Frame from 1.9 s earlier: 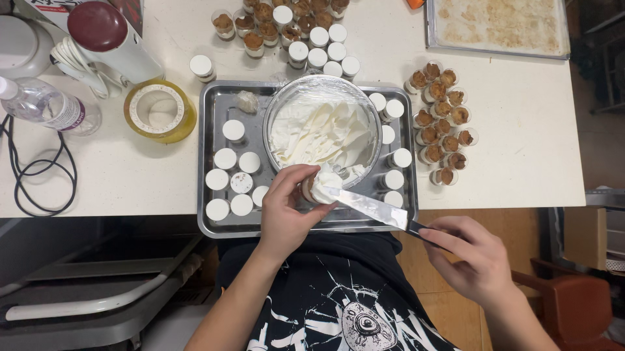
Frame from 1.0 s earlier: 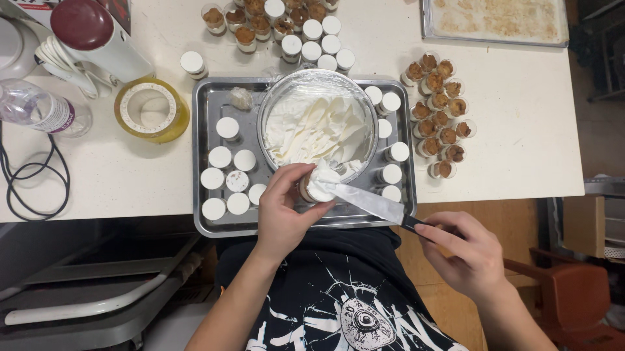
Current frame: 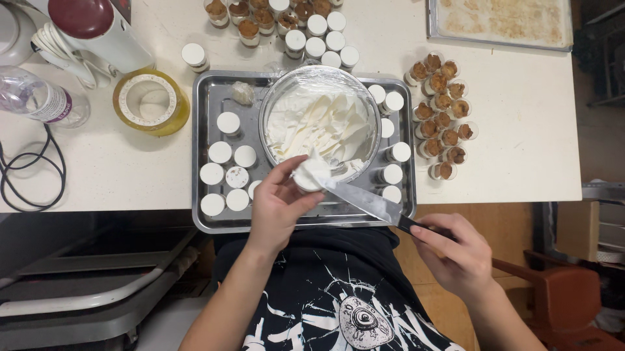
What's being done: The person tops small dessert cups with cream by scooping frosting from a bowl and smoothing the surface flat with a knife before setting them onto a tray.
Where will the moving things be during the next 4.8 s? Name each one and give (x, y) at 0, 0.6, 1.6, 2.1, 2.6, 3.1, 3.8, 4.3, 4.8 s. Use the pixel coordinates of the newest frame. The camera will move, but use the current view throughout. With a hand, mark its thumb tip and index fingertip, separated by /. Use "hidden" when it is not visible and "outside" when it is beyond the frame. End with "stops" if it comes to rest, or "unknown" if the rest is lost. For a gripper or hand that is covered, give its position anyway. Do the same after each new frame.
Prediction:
black-handled knife: (381, 209) (376, 205) (369, 225) (374, 225) (358, 224) (361, 217) (347, 192) (355, 192) (363, 192)
small clear dessert cup: (311, 175) (313, 190) (309, 190) (298, 184) (306, 187) (305, 195) (265, 210) (241, 203) (247, 189)
left hand: (320, 199)/(308, 160) (314, 212)/(309, 170) (282, 188)/(309, 171) (268, 175)/(300, 169) (278, 178)/(308, 173) (278, 182)/(308, 178) (240, 198)/(270, 190) (216, 185)/(260, 195) (255, 180)/(246, 206)
right hand: (417, 237)/(415, 226) (414, 245)/(407, 223) (424, 254)/(406, 234) (419, 257)/(411, 235) (405, 254)/(394, 232) (403, 246)/(392, 225) (380, 227)/(374, 209) (387, 229)/(381, 210) (389, 233)/(384, 213)

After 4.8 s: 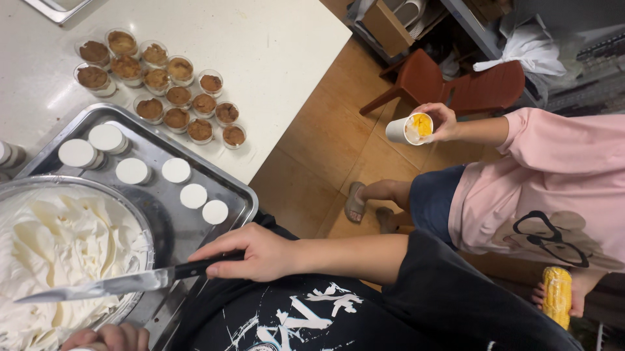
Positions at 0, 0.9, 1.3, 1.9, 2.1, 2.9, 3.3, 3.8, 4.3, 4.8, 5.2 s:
black-handled knife: (142, 281) (133, 280) (131, 280) (141, 276) (200, 233) (197, 251) (213, 259) (163, 278) (178, 311) (160, 226) (213, 228)
small clear dessert cup: (86, 348) hidden hidden (92, 331) (148, 276) (116, 280) (60, 316) (87, 324) (99, 309) (83, 329) (84, 334)
right hand: (214, 274)/(195, 259) (211, 276)/(195, 264) (209, 277)/(194, 264) (224, 269)/(207, 257) (257, 243)/(239, 229) (247, 256)/(229, 247) (262, 254)/(245, 247) (215, 284)/(193, 273) (229, 302)/(207, 291) (200, 231)/(185, 219) (255, 238)/(239, 232)

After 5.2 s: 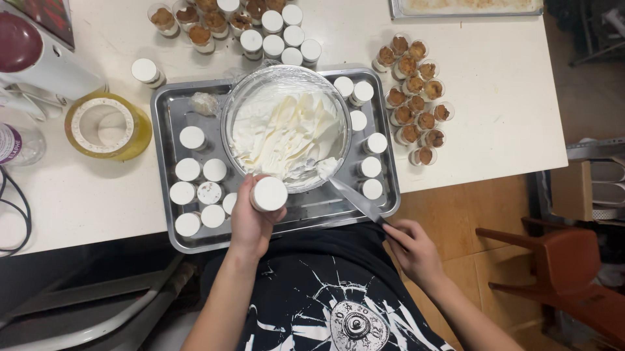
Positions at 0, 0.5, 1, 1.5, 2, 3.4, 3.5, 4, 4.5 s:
black-handled knife: (367, 207) (334, 199) (365, 176) (365, 195) (368, 215) (352, 219) (355, 218) (343, 212) (333, 223)
small clear dessert cup: (269, 195) (294, 206) (278, 213) (283, 206) (289, 199) (290, 194) (292, 195) (299, 199) (301, 195)
left hand: (246, 177)/(269, 179) (273, 181)/(296, 189) (257, 188)/(281, 196) (262, 182)/(285, 190) (273, 177)/(295, 187) (275, 174)/(298, 188) (274, 175)/(298, 185) (275, 177)/(299, 184) (274, 177)/(298, 180)
right hand: (387, 239)/(384, 225) (367, 237)/(359, 217) (389, 200)/(386, 183) (398, 209)/(390, 196) (395, 243)/(395, 222) (386, 241)/(381, 237) (385, 242)/(383, 234) (368, 242)/(368, 223) (356, 256)/(354, 235)

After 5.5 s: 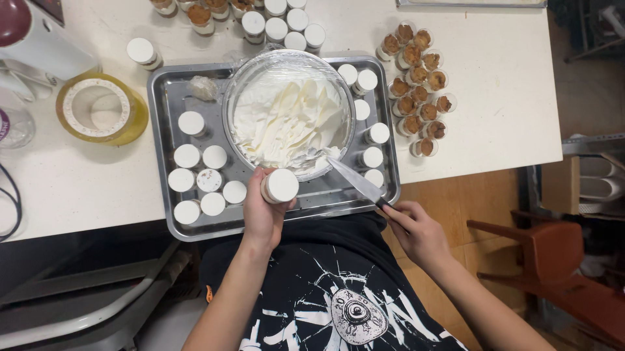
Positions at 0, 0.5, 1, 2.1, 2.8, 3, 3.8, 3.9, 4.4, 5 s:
black-handled knife: (367, 189) (343, 161) (328, 150) (377, 182) (373, 201) (381, 176) (364, 207) (361, 211) (356, 229) (344, 173)
small clear dessert cup: (280, 186) (305, 180) (303, 205) (280, 187) (283, 188) (278, 186) (306, 201) (304, 201) (296, 194) (285, 196)
left hand: (255, 170)/(278, 171) (301, 198)/(286, 163) (314, 217)/(298, 186) (295, 206)/(271, 175) (297, 207)/(273, 173) (293, 203)/(268, 171) (307, 224)/(302, 182) (304, 224)/(300, 182) (296, 217)/(291, 177) (296, 214)/(284, 179)
right hand: (389, 222)/(384, 207) (360, 210)/(352, 194) (344, 200)/(337, 180) (416, 215)/(412, 195) (409, 226)/(410, 214) (408, 207)/(408, 193) (393, 237)/(390, 218) (391, 236)/(386, 218) (396, 254)/(386, 237) (364, 204)/(362, 190)

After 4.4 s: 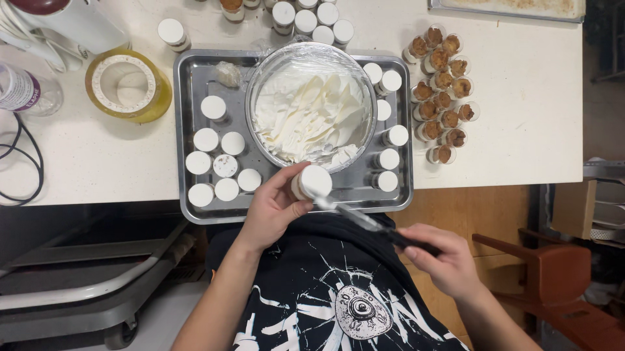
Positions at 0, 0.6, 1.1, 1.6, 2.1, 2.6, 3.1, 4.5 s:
black-handled knife: (369, 223) (360, 166) (393, 212) (383, 192) (389, 194) (360, 167) (374, 168) (371, 175)
small clear dessert cup: (312, 182) (301, 183) (294, 199) (290, 193) (296, 188) (296, 188) (296, 188) hidden
small clear dessert cup: (232, 8) (232, 8) (232, 8) (232, 8) (232, 8) (232, 8) (226, 0) (283, 161)
left hand: (311, 206)/(309, 165) (311, 203)/(301, 167) (300, 216)/(288, 187) (298, 201)/(285, 182) (295, 204)/(288, 195) (245, 38)/(224, 18) (241, 28)/(218, 12) (308, 181)/(284, 149)
right hand: (408, 251)/(399, 233) (378, 199)/(377, 185) (405, 245)/(411, 233) (392, 225)/(399, 213) (387, 216)/(391, 202) (365, 205)/(362, 209) (382, 203)/(375, 205) (397, 209)/(396, 188)

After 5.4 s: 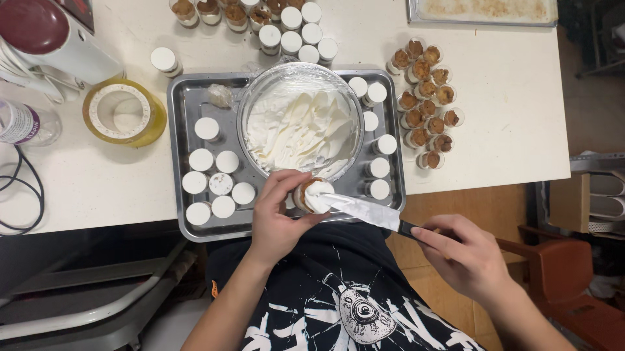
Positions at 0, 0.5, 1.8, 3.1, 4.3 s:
black-handled knife: (381, 215) (382, 213) (384, 222) (368, 169) (366, 221)
small clear dessert cup: (313, 196) (311, 199) (314, 204) (282, 191) (291, 196)
left hand: (328, 215)/(312, 174) (326, 216)/(307, 179) (315, 228)/(312, 187) (257, 174)/(290, 184) (277, 170)/(301, 192)
right hand: (423, 243)/(417, 231) (425, 242)/(418, 230) (425, 246)/(420, 234) (392, 198)/(388, 181) (404, 240)/(403, 227)

